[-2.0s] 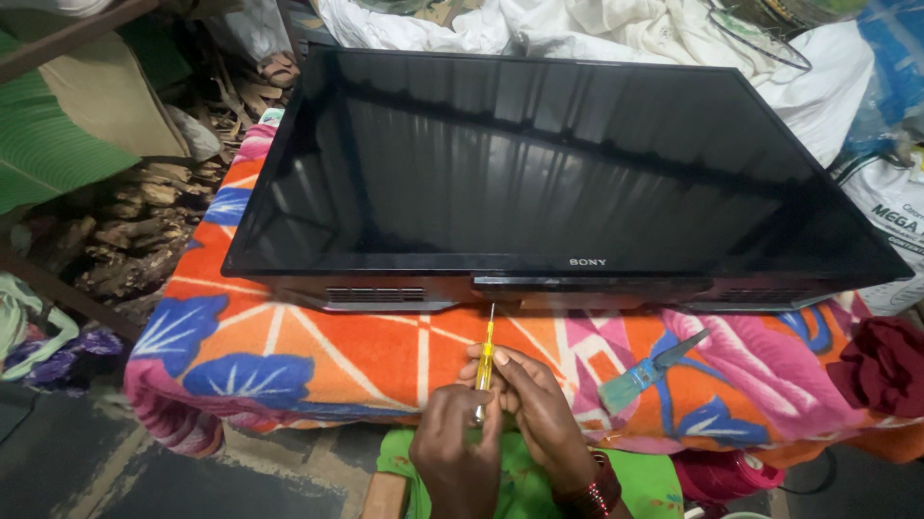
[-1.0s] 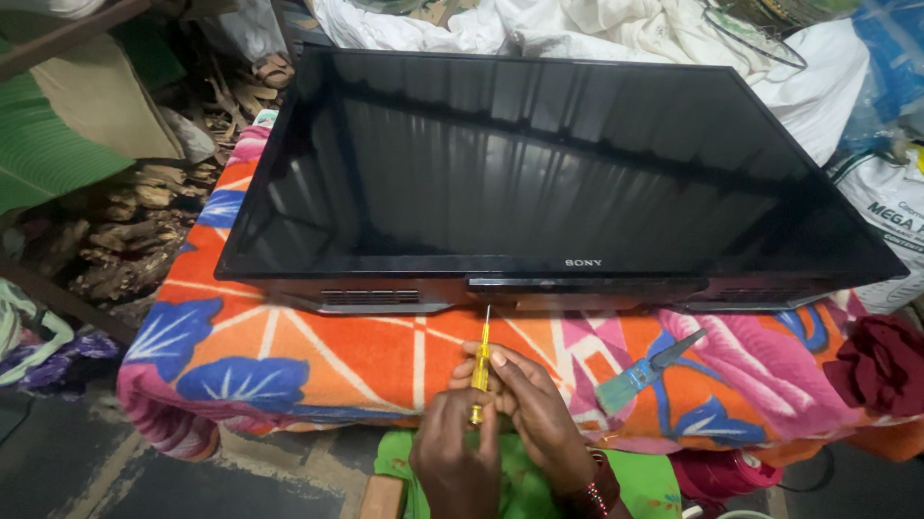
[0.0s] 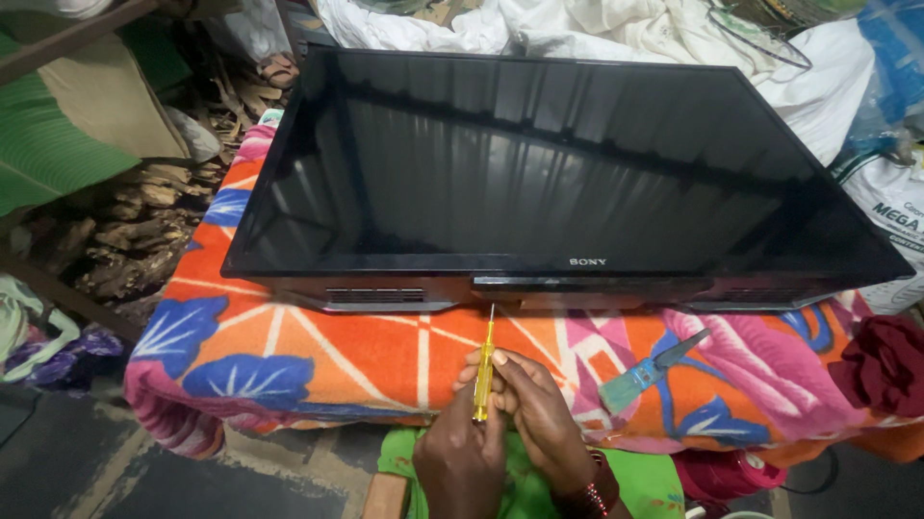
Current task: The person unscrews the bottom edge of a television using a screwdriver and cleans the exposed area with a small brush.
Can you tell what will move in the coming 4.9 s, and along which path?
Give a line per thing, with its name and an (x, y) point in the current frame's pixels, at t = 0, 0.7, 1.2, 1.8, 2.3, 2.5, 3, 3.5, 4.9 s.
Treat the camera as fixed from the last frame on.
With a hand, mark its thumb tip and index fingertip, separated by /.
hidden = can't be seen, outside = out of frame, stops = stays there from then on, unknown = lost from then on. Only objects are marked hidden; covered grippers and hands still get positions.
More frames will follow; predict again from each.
yellow-handled screwdriver: (485, 363) (495, 363) (498, 362) (495, 361) (482, 359) (485, 360) (499, 367) (499, 367) (408, 380)
left hand: (493, 401)/(478, 385) (514, 411)/(500, 389) (510, 400)/(522, 411) (504, 392)/(494, 390) (466, 411)/(456, 375) (471, 405)/(461, 381) (521, 414)/(506, 393) (514, 401)/(514, 409) (403, 430)/(396, 394)
right hand: (502, 353)/(469, 361) (501, 350)/(473, 365) (506, 350)/(475, 369) (506, 351)/(466, 361) (500, 349)/(463, 354) (492, 350)/(465, 362) (499, 354)/(484, 372) (500, 351)/(485, 379) (687, 360)/(682, 342)

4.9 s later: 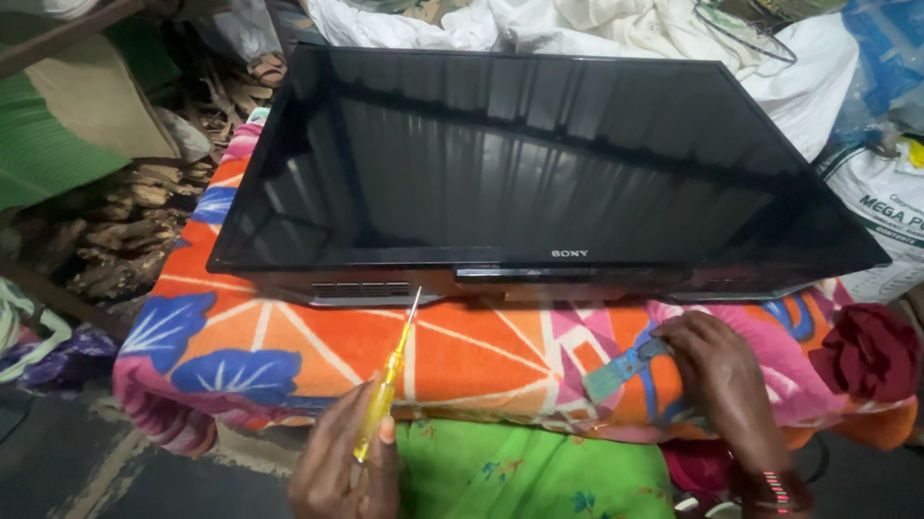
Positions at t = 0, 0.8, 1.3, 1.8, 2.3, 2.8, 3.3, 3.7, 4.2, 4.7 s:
yellow-handled screwdriver: (390, 375) (394, 357) (393, 357) (395, 356) stops
small blue paintbrush: (638, 358) (500, 348) (512, 351) (510, 352) (503, 364) (507, 351) (501, 350) (509, 351) (486, 345) (490, 331)
left hand: (384, 424)/(378, 389) (384, 387)/(392, 377) (385, 386)/(389, 376) (387, 384)/(390, 376) stops
right hand: (670, 351)/(664, 333) (524, 405)/(524, 358) (527, 402)/(535, 358) (526, 403)/(529, 362) (523, 412)/(497, 392) (519, 407)/(498, 378) (516, 406)/(495, 375) (526, 400)/(504, 374) (506, 399)/(486, 375) (514, 393)/(489, 370)

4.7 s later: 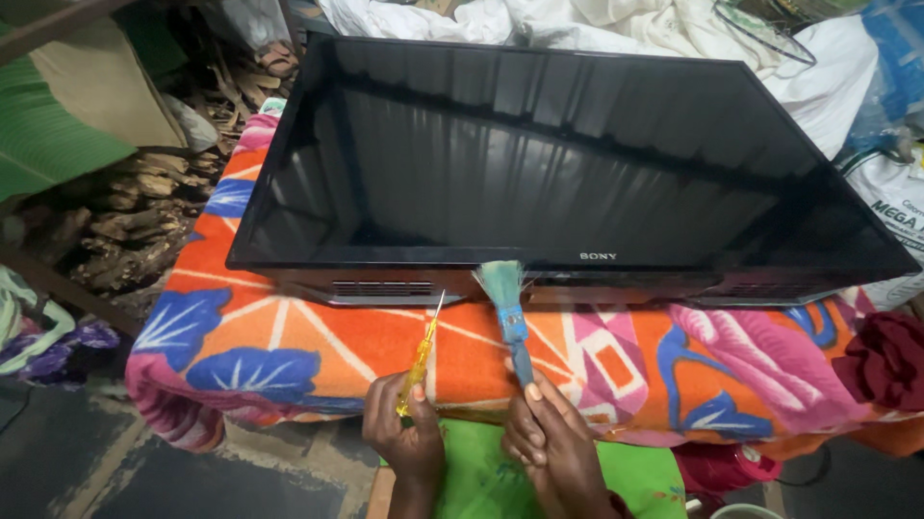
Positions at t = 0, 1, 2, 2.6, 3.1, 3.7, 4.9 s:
small blue paintbrush: (514, 332) (498, 350) (499, 353) (532, 351) (517, 357) (536, 357) (664, 349)
right hand: (535, 395)/(509, 371) (529, 402)/(498, 382) (526, 402)/(495, 384) (553, 399)/(522, 372) (541, 404)/(508, 385) (557, 409)/(526, 382) (655, 414)/(670, 378)

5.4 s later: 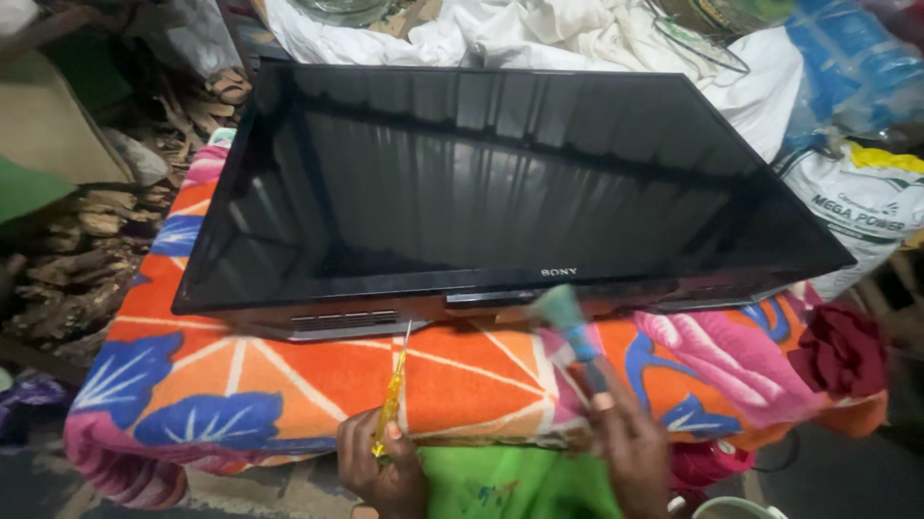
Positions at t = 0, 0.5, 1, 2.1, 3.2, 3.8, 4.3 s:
yellow-handled screwdriver: (393, 389) (395, 388) (398, 382) (415, 386) (570, 355) (568, 342) (565, 348)
small blue paintbrush: (583, 347) (535, 348) (530, 349) (577, 357) (526, 343) stops
left hand: (392, 423)/(388, 408) (392, 420)/(387, 407) (395, 415)/(388, 405) (407, 412)/(404, 406) (476, 375)/(462, 354) (489, 353)/(484, 328) (496, 358)/(486, 327)
right hand: (601, 398)/(601, 363) (561, 407)/(562, 366) (556, 404)/(556, 362) (605, 383)/(604, 364) (552, 357)/(558, 344) (555, 348)/(566, 332) (548, 350)/(562, 335)

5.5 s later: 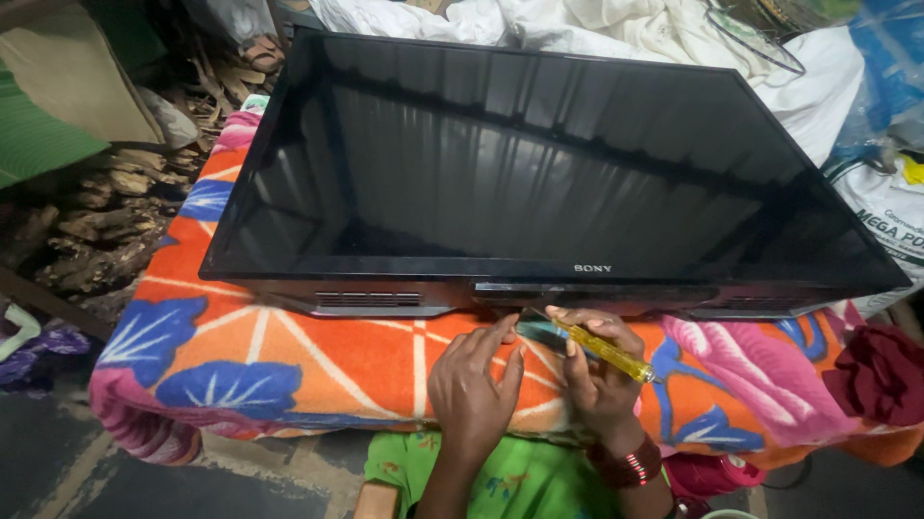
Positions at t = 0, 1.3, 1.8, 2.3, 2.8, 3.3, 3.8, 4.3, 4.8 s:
yellow-handled screwdriver: (591, 342) (567, 344) (585, 351) (582, 348) (582, 347) (572, 346) (581, 347) stops
right hand: (568, 341)/(591, 325) (552, 342)/(562, 332) (565, 345)/(583, 336) (560, 343)/(578, 333) (562, 347)/(580, 337) (554, 343)/(571, 330) (560, 345)/(580, 333) stops

